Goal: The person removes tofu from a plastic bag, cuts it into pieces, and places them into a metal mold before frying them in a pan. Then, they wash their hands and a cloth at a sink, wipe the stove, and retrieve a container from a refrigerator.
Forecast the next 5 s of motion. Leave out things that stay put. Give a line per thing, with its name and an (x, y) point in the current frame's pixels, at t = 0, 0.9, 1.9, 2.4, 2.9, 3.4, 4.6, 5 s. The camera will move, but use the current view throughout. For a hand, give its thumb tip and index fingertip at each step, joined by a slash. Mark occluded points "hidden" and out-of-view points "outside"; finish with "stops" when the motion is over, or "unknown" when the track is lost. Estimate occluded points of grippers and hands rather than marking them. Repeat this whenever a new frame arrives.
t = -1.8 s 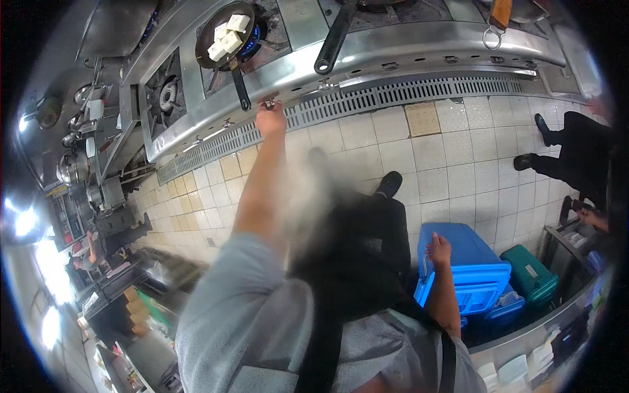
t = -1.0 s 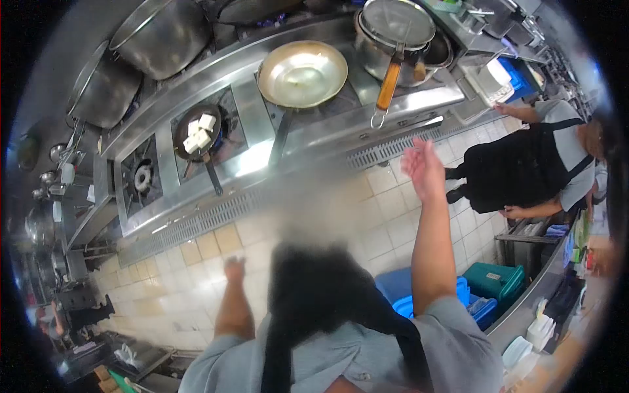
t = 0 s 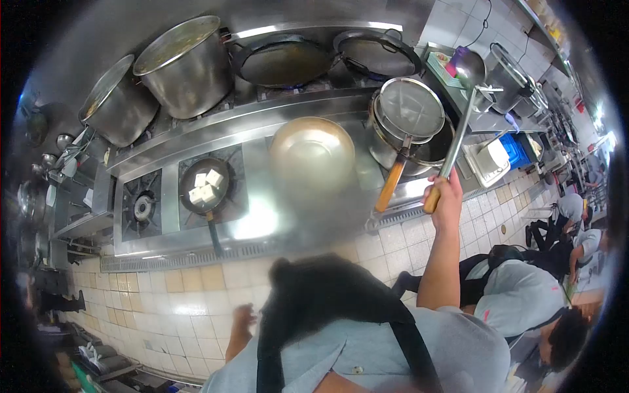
long steel ladle with wooden handle: (460, 133) (406, 97) (276, 142) (217, 210) (197, 218) (196, 198) (192, 200) (200, 200)
left hand: (250, 300)/(250, 302) (270, 325)/(269, 323) (251, 313)/(247, 312) (236, 320)/(233, 318) (236, 318)/(234, 315) (222, 281)/(221, 276) (219, 243)/(227, 249) (217, 241)/(223, 245)
right hand: (437, 176)/(445, 160) (407, 118)/(407, 113) (342, 167)/(322, 159) (257, 236)/(250, 218) (235, 243)/(232, 222) (245, 250)/(243, 215) (252, 260)/(245, 224) (263, 265)/(256, 228)

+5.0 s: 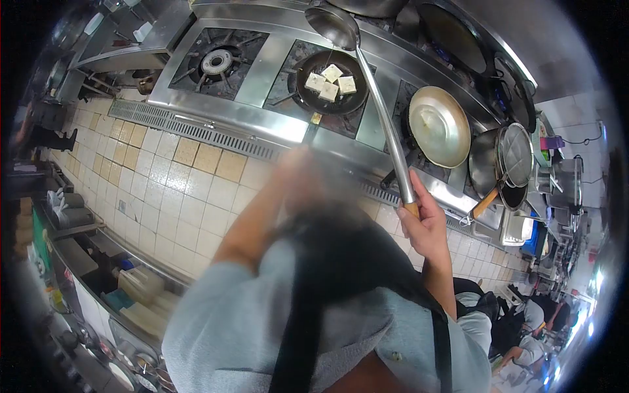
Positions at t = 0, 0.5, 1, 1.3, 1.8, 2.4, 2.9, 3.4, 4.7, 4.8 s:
long steel ladle with wooden handle: (378, 106) (376, 121) (524, 180) (534, 217) (517, 215) (504, 216) hidden hidden hidden hidden
left hand: (306, 143)/(308, 150) (306, 137)/(308, 142) (303, 135)/(309, 143) (301, 147)/(304, 147) (268, 221)/(268, 221) (194, 224)/(196, 223) (185, 238)/(188, 239) (173, 244)/(175, 243) (90, 159)/(91, 159) (84, 153)/(86, 155)
right hand: (400, 210)/(411, 172) (394, 201)/(401, 169) (494, 217)/(506, 201) (506, 238)/(516, 235) (509, 232)/(511, 227) (466, 132)/(477, 119) (234, 56)/(235, 45) (111, 88)/(112, 83) (96, 42)/(100, 37) (101, 31)/(105, 27)

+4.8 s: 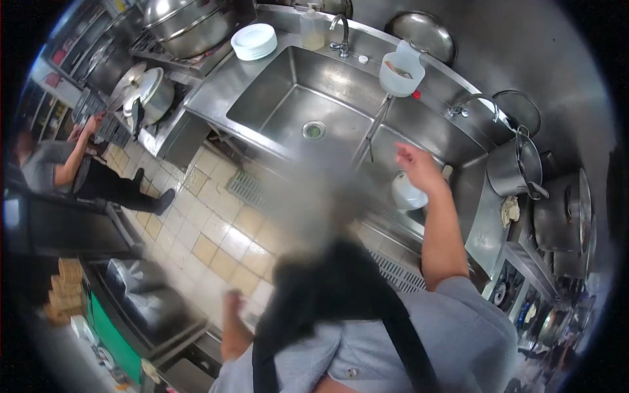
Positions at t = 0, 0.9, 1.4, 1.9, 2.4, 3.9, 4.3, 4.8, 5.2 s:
blue sponge: hidden (403, 77) (405, 80) (401, 66) hidden (394, 67) stops
left hand: (237, 288)/(238, 288) (264, 96)/(266, 94) (340, 53)/(340, 48) (343, 42)/(340, 53) (342, 79)/(345, 77) (331, 61)/(337, 64) (339, 56)/(342, 61) (333, 56)/(343, 61) (334, 74)/(334, 77)
right hand: (397, 156)/(397, 143) (409, 65)/(409, 63) (395, 70)/(404, 72) (400, 54)/(403, 56) (340, 72)/(347, 70) (333, 59)/(336, 63) (330, 54)/(327, 55) (332, 57)/(331, 59) (328, 52)/(334, 57)

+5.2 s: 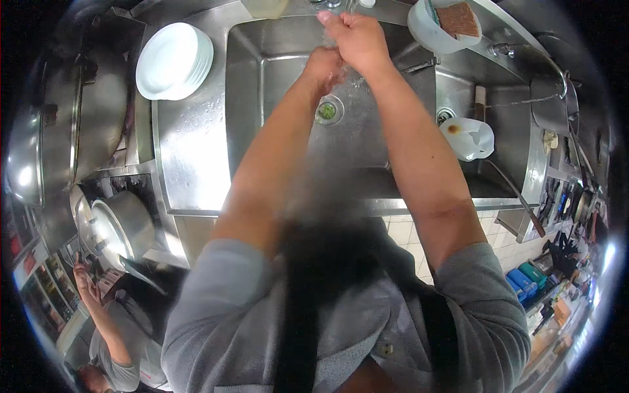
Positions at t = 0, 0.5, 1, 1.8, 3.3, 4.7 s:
pale yellow cloth: (550, 140) (550, 140) (550, 140) (550, 140) (537, 128) (495, 193)
chrome faucet handle: hidden hidden outside (351, 3) stops
left hand: (344, 48)/(348, 55) (345, 9)/(350, 14) outside (290, 123)/(285, 122) (547, 145)/(553, 136) (506, 213)/(512, 201)
right hand: (328, 22)/(337, 23) (362, 59)/(366, 62) (393, 159)/(394, 149) (431, 189)/(432, 180) (453, 293)/(450, 291) (462, 269)/(460, 267)

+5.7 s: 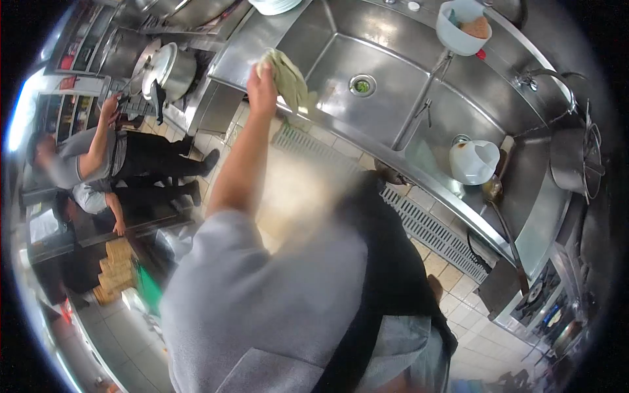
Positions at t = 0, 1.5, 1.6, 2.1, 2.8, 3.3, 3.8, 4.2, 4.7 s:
pale yellow cloth: (286, 81) (392, 44) (390, 35) (393, 38) (378, 34) (371, 67) (433, 269) (330, 322) (459, 368)
left hand: (268, 63)/(268, 63) (390, 47)/(410, 61) (400, 55)/(417, 53) (399, 39)/(410, 51) (397, 28)/(401, 28) (381, 73)/(389, 78) (361, 64)/(362, 59) (473, 150)/(481, 141) (454, 340)/(472, 339)
right hand: (425, 277)/(426, 275) (368, 80)/(377, 72) (366, 72)/(375, 65) (400, 57)/(395, 53) (366, 59)/(374, 61) (364, 102)/(371, 103) (404, 270)/(406, 278) (337, 314)/(333, 316) (449, 351)/(449, 347)

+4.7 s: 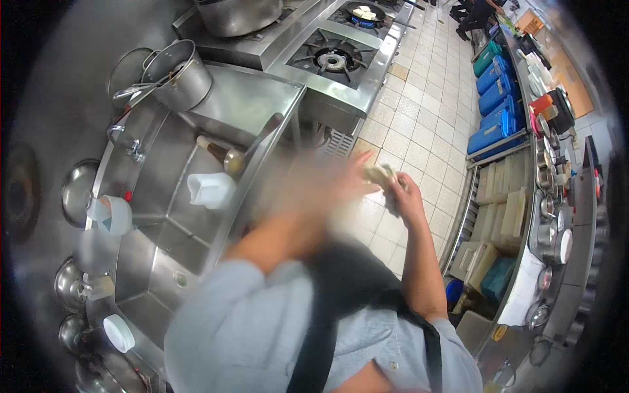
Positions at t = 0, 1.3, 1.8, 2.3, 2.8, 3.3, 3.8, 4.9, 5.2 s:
pale yellow cloth: (383, 182) (282, 58) (311, 26) (375, 48) (344, 105) (342, 97) (307, 89) outside outside
left hand: (371, 182)/(369, 153) (286, 59)/(272, 59) (318, 25)/(312, 24) (384, 55)/(377, 49) (356, 106)/(346, 105) (347, 98)/(338, 96) (309, 91)/(301, 90) (418, 0)/outside (404, 13)/(393, 11)
right hand: (392, 178)/(391, 175) (478, 149)/(476, 154) (476, 139)/(476, 142) (473, 102)/(472, 105) (461, 84)/(459, 87) (463, 102)/(463, 104) (444, 72)/(443, 76) (417, 1)/outside outside

